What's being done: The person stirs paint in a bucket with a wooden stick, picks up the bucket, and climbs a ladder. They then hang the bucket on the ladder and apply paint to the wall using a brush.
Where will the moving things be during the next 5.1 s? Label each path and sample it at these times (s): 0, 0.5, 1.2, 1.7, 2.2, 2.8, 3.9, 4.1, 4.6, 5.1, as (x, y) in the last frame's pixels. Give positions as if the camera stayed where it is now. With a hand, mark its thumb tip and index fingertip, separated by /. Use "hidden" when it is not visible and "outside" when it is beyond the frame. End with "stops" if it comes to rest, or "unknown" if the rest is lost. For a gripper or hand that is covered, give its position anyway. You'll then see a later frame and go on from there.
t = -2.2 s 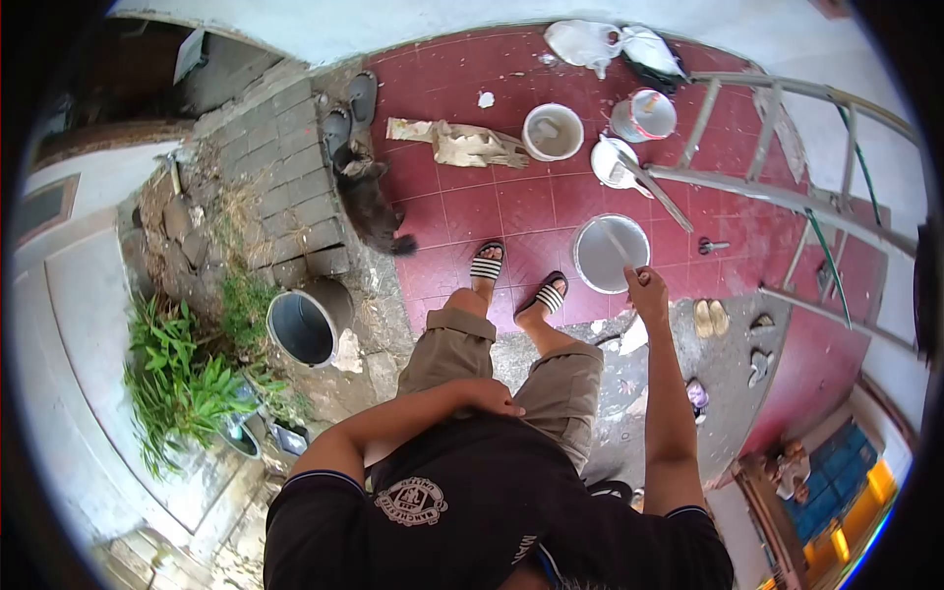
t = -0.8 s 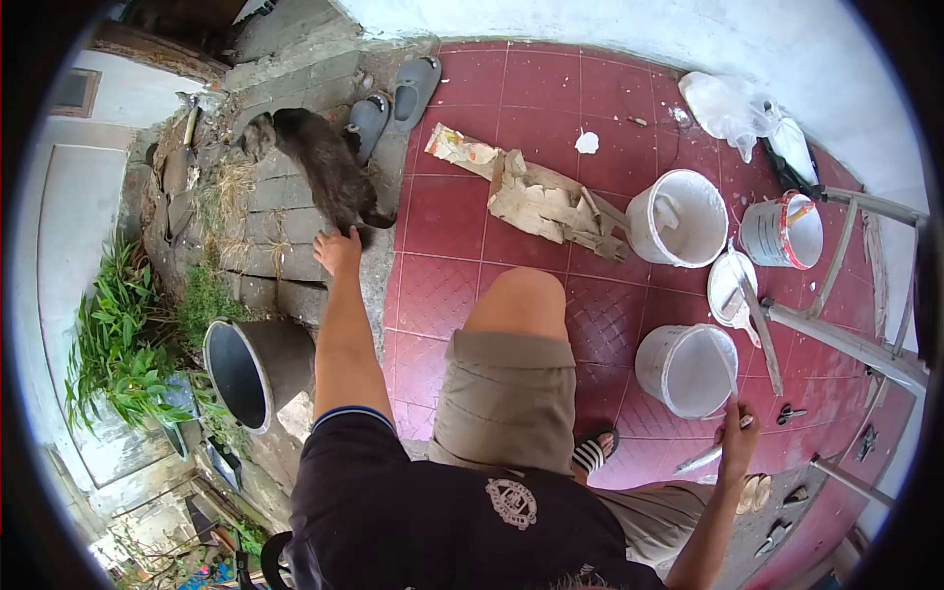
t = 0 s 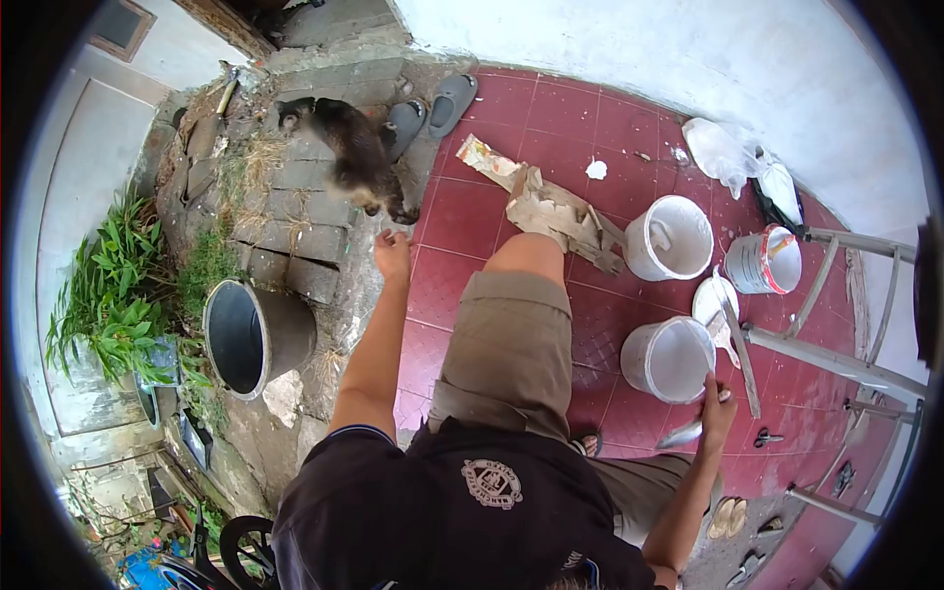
long wooden stirring stick: (740, 354) (740, 354) (740, 354) (740, 354) (740, 354) (740, 354) (741, 349) (745, 353) (801, 412) (780, 476)
paint-covered white brush: (683, 434) (706, 441) (752, 420) (764, 386) (729, 322) (717, 332) stops
left hand: (395, 226)/(389, 227) (414, 198)/(418, 199) (608, 276)/(607, 276) (676, 485)/(678, 455) (487, 229)/(492, 229) (303, 195)/(287, 187) (348, 209)/(331, 201) (344, 201)/(327, 194) (344, 182)/(329, 177) (355, 175)/(335, 170)
right hand: (711, 371)/(706, 383) (713, 378)/(710, 386) (773, 377)/(763, 380) (772, 374)/(764, 382) (723, 342)/(726, 328) (714, 369)/(719, 361) (755, 360)/(751, 360) (759, 363)/(754, 363) (808, 431)/(807, 428) (785, 513)/(793, 503)

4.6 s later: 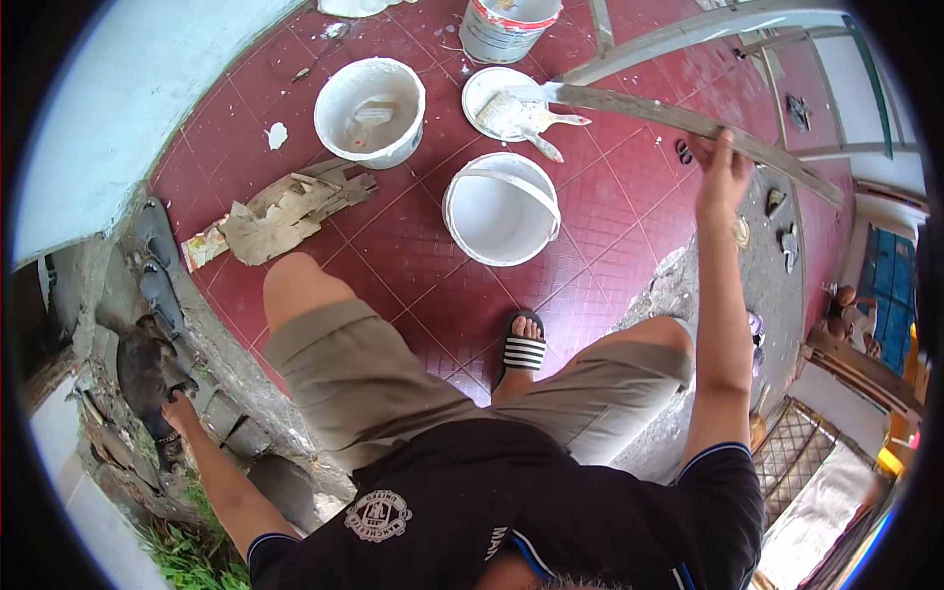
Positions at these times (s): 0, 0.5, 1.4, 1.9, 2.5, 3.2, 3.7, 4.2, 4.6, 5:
long wooden stirring stick: (693, 124) (726, 313) (576, 328) (428, 372) (504, 330) (509, 346) (512, 325) (515, 347) (468, 392) (348, 480)
left hand: (172, 386)/(165, 393) (169, 375)/(161, 386) (260, 220)/(262, 212) (315, 220)/(313, 215) (320, 214)/(318, 210) (320, 214)/(319, 210) (319, 214)/(317, 211) stops
right hand: (726, 133)/(720, 129) (781, 326)/(785, 291) (591, 239)/(605, 227) (514, 259)/(529, 243) (540, 256)/(555, 244) (543, 222)/(560, 209) (549, 227)/(567, 216) (556, 232)/(575, 220) (531, 261)/(545, 251) (506, 259)/(519, 245)

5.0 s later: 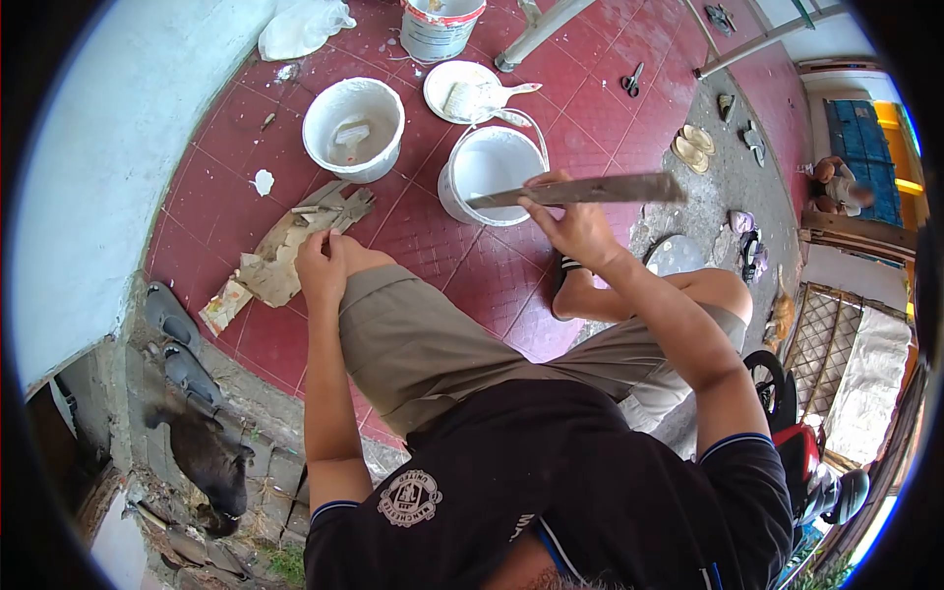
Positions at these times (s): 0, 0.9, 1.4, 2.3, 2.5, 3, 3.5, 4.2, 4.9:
long wooden stirring stick: (578, 190) (576, 186) (646, 170) (576, 191) (583, 198) (587, 170) (591, 177) (626, 177) (587, 194)
right hand: (526, 199)/(532, 185) (526, 184)/(535, 169) (590, 169)/(599, 159) (535, 184)/(545, 167) (531, 209)/(536, 190) (543, 186)/(549, 173) (539, 194)/(546, 179) (573, 172)/(582, 160) (538, 197)/(546, 184)

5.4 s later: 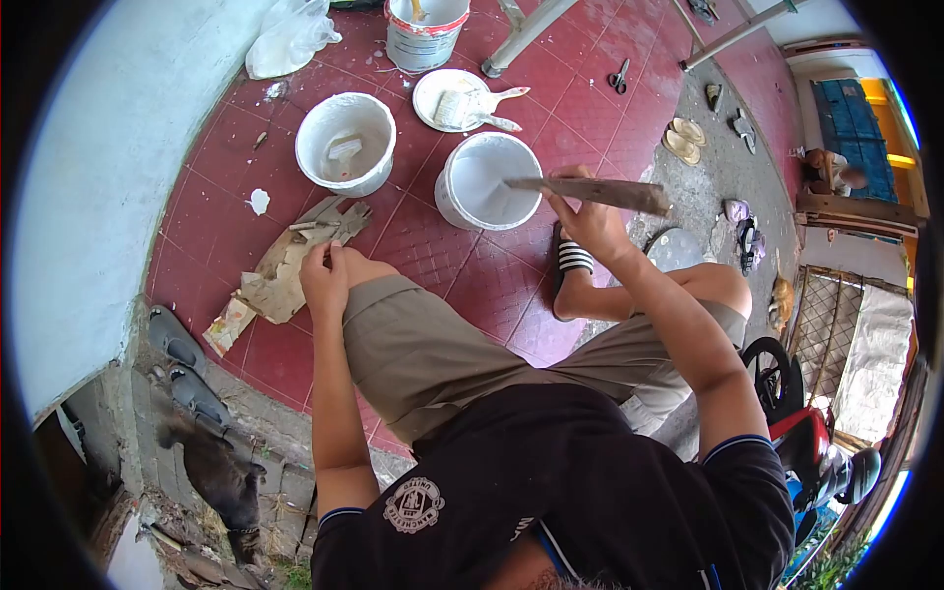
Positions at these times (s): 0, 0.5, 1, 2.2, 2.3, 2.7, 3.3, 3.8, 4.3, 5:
long wooden stirring stick: (587, 189) (593, 181) (609, 176) (602, 195) (612, 197) (623, 189) (613, 179) (614, 195) (623, 176) (660, 168)
right hand: (546, 190)/(555, 176) (546, 181)/(555, 165) (563, 191)/(571, 185) (553, 193)/(563, 185) (563, 187)/(572, 179) (575, 182)/(586, 175) (571, 184)/(576, 178) (575, 182)/(586, 172) (575, 175)/(582, 175) (658, 163)/(652, 163)

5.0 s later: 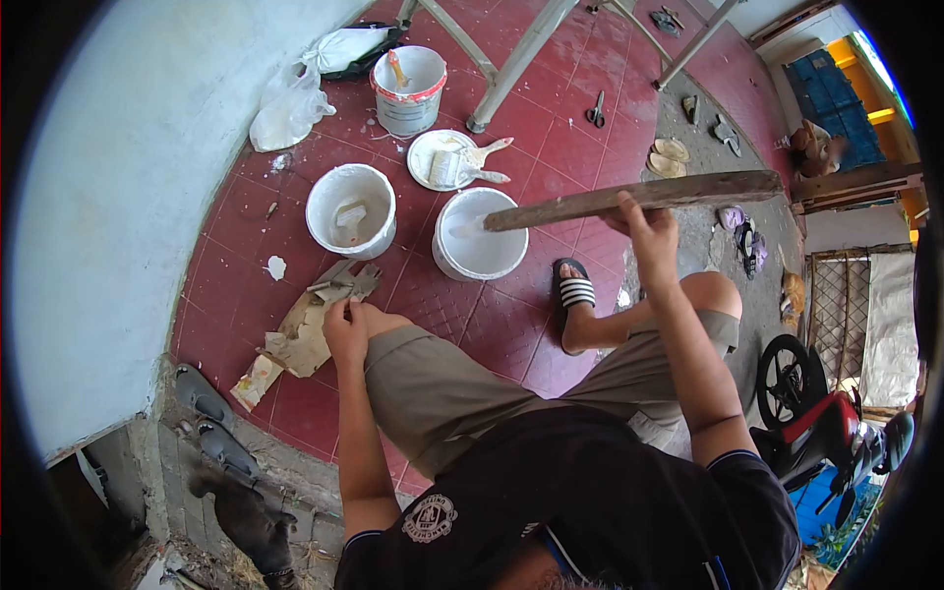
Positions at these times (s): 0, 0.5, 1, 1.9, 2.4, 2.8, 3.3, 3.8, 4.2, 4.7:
long wooden stirring stick: (627, 198) (634, 201) (617, 216) (609, 214) (606, 140) (557, 142) (522, 155) (513, 158) (521, 160) (521, 160)
left hand: (355, 296)/(351, 298) (352, 298)/(349, 298) (348, 302)/(345, 303) (351, 298)/(347, 300) (352, 298)/(349, 300) (349, 313)/(347, 314) (337, 344)/(337, 343) (364, 344)/(363, 347) (411, 384)/(408, 394) (466, 441)/(464, 451)
right hand: (624, 194)/(620, 194) (632, 197)/(630, 196) (576, 222)/(578, 215) (563, 219)/(566, 210) (644, 127)/(637, 130) (579, 131)/(572, 134) (545, 143)/(539, 146) (527, 155)/(523, 162) (514, 186)/(507, 210) (487, 179)/(494, 183)

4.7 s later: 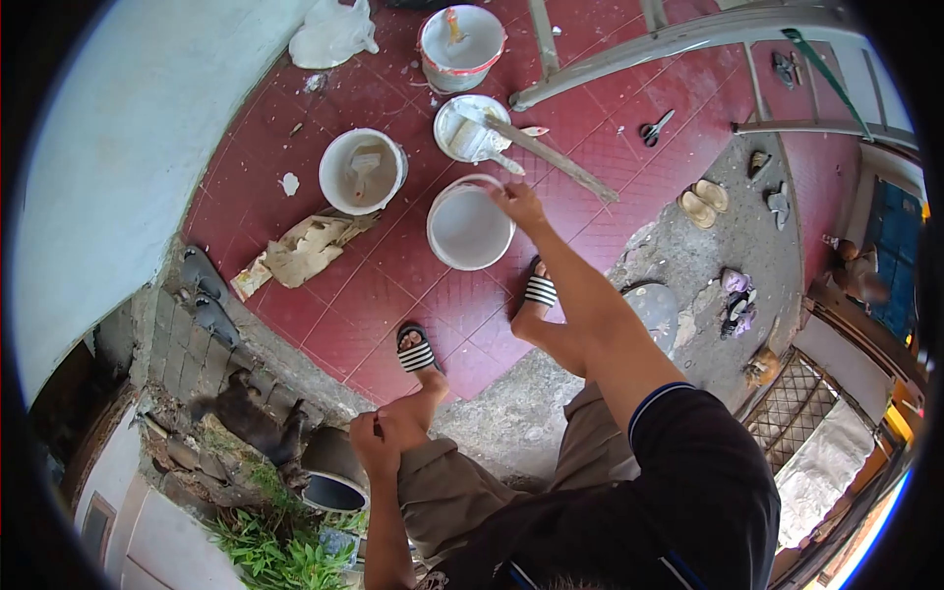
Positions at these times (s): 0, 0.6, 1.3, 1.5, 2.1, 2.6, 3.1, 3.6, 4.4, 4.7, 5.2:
white paint bucket with handle: (470, 224) (541, 302) (777, 423) (810, 428) (873, 383) (916, 297) hidden hidden hidden hidden hidden
left hand: (382, 413)/(380, 417) (410, 465)/(403, 461) (538, 399)/(497, 389) (652, 311)/(614, 297) (776, 233)/(760, 243) (788, 38)/(781, 47) unknown
right hand: (492, 185)/(502, 184) (543, 310)/(555, 296) (795, 396)/(775, 397) (825, 402)/(811, 403) (885, 361)/(878, 357) (921, 279)/(916, 279) unknown

